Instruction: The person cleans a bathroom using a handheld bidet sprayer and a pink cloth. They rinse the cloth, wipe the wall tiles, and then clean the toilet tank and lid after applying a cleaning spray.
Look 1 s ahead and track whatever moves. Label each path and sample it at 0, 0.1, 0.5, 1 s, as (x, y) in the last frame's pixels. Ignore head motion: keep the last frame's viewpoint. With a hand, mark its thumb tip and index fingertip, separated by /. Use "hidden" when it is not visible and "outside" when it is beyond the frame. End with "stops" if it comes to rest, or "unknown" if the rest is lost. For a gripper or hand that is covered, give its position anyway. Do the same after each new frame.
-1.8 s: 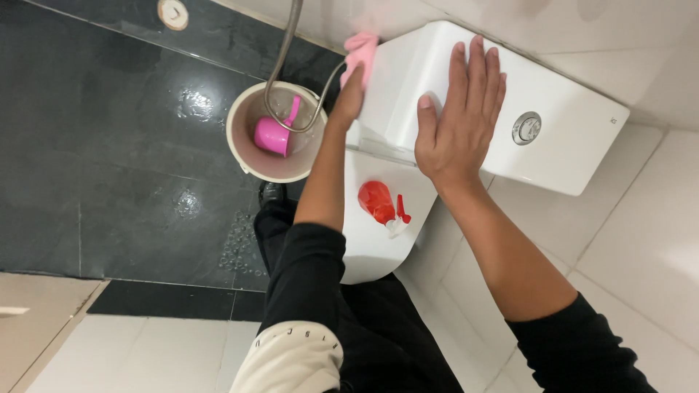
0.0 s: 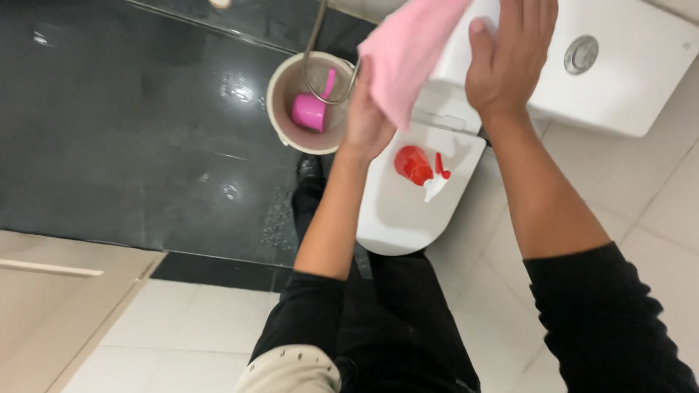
pink cloth: (406, 52) (401, 85) (384, 149) (351, 174)
left hand: (366, 67)/(401, 53) (339, 82)/(392, 63) (358, 158)/(369, 139) (348, 178)/(352, 168)
right hand: (475, 24)/outside (482, 32)/(496, 10) (453, 187)/(449, 169) (384, 173)/(432, 142)

